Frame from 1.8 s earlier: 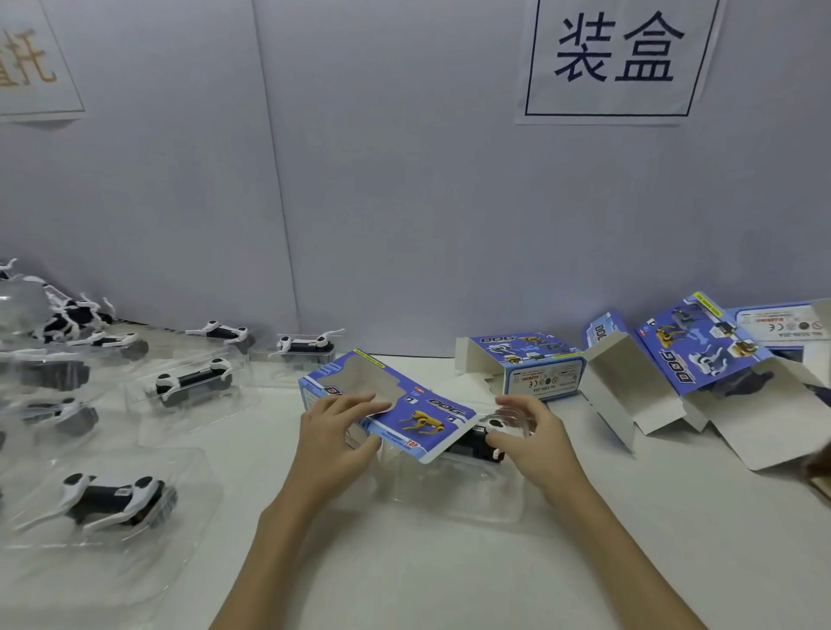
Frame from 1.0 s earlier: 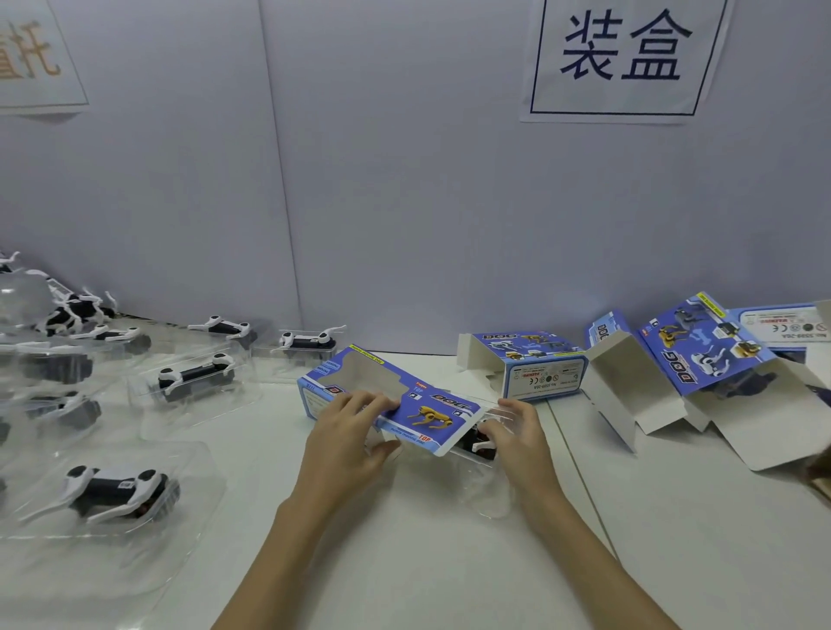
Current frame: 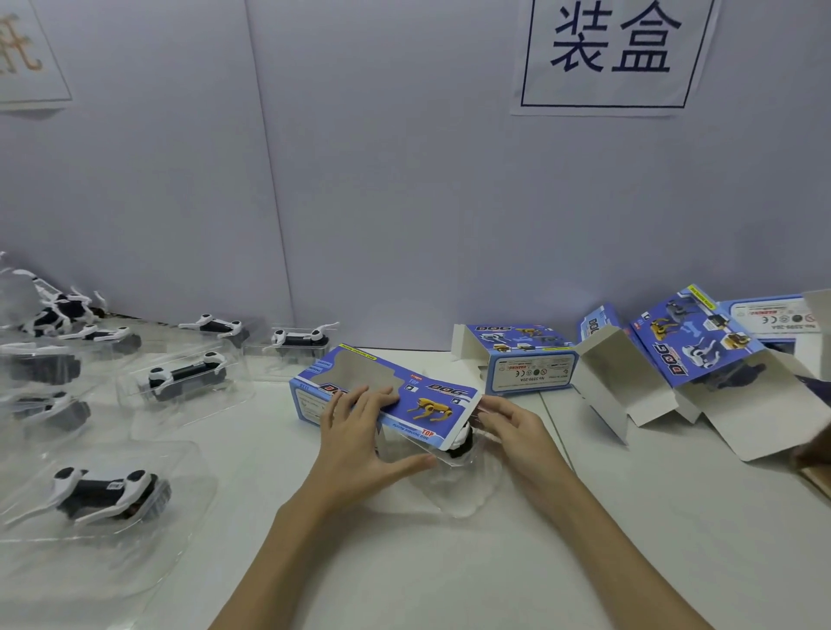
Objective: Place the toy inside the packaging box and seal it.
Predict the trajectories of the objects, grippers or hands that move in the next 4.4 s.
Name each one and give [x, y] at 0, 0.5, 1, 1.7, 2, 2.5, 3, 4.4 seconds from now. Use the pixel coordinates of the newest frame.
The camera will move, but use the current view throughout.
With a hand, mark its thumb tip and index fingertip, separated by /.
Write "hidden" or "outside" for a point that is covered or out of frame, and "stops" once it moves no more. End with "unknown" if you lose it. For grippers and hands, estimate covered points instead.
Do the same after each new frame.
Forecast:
left hand: [432, 459]/[402, 398] [435, 451]/[417, 395] [379, 374]/[383, 380] [346, 381]/[354, 392] [382, 430]/[411, 417] [381, 479]/[400, 397] [396, 449]/[399, 401] [453, 472]/[425, 410]
right hand: [482, 421]/[467, 403] [460, 418]/[465, 405] [468, 433]/[454, 414] [475, 433]/[457, 411] [480, 426]/[473, 409] [479, 411]/[480, 406] [489, 415]/[475, 400] [488, 379]/[463, 388]

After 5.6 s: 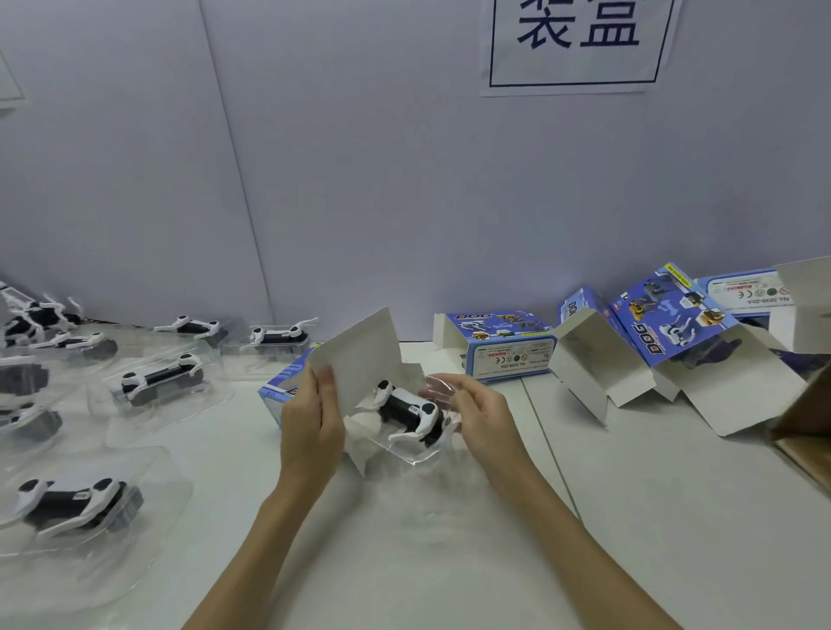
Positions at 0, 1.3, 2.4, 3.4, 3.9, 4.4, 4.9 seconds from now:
blue toy dog packaging box: [331, 390] [432, 375] [400, 430] stops
robot dog toy in clear plastic tray: [409, 416] [430, 387] [393, 363] [395, 368] [394, 369] [392, 370] hidden
left hand: [325, 369]/[340, 386] [430, 430]/[369, 334] [377, 372]/[353, 362] [377, 376]/[374, 356] [388, 364]/[384, 375] [385, 380]/[349, 359] [375, 375]/[372, 364]
right hand: [459, 399]/[432, 382] [472, 355]/[476, 347] [449, 356]/[420, 362] [443, 355]/[432, 359] [441, 351]/[434, 346] [466, 347]/[447, 334] [454, 360]/[444, 348]

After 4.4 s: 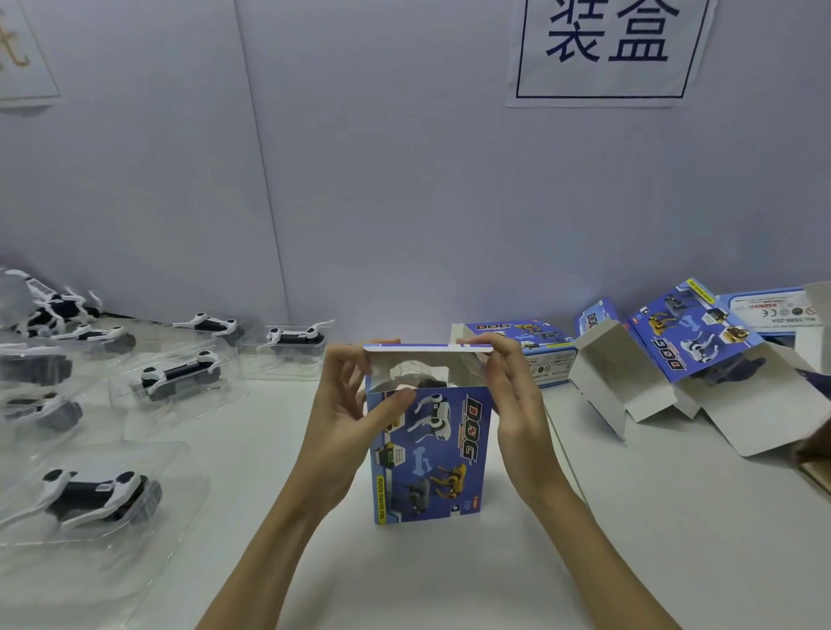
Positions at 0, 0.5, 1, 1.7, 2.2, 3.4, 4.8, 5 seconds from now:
blue toy dog packaging box: [428, 444] [428, 442] [428, 402] [390, 415] [386, 418] [384, 420] [363, 408] [361, 407]
left hand: [413, 385]/[377, 363] [405, 380]/[399, 368] [418, 391]/[366, 340] [457, 468]/[418, 355] [459, 457]/[420, 356] [468, 444]/[438, 362] [444, 417]/[409, 353] [443, 419]/[412, 356]
right hand: [493, 355]/[473, 341] [483, 367]/[469, 355] [476, 364]/[493, 357] [451, 388]/[467, 342] [451, 387]/[450, 341] [456, 387]/[449, 353] [445, 392]/[436, 355] [442, 394]/[432, 356]

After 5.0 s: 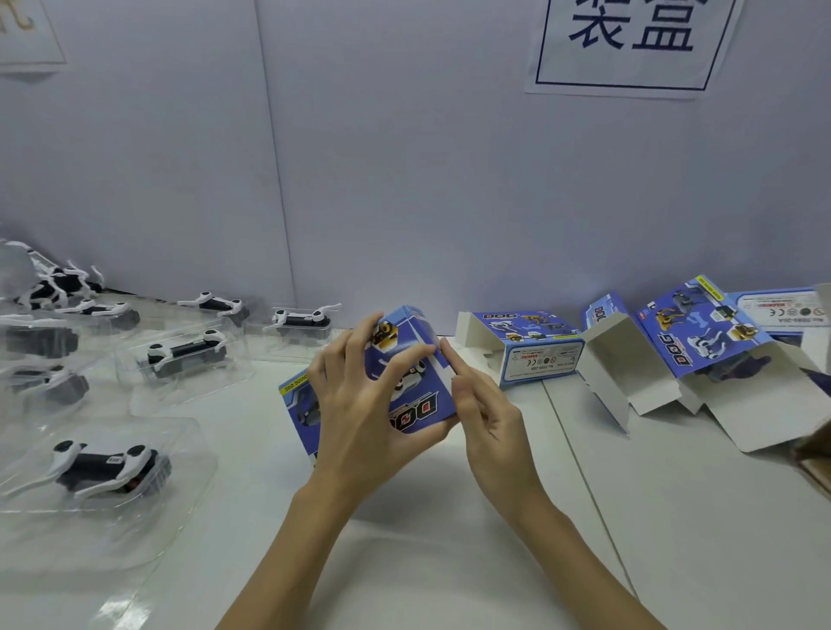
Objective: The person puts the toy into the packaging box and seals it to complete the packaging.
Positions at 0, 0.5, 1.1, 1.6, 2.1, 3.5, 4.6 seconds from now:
blue toy dog packaging box: [374, 390] [373, 390] [373, 389] [376, 389] [395, 383] [418, 384] [431, 377]
left hand: [455, 404]/[426, 341] [456, 403]/[432, 349] [446, 397]/[431, 355] [456, 399]/[413, 333] [463, 419]/[438, 338] [389, 368]/[379, 361] [408, 374]/[383, 340]
right hand: [456, 380]/[446, 342] [458, 376]/[447, 341] [434, 394]/[443, 342] [435, 394]/[444, 341] [456, 381]/[462, 341] [496, 360]/[494, 362] [456, 385]/[460, 412]

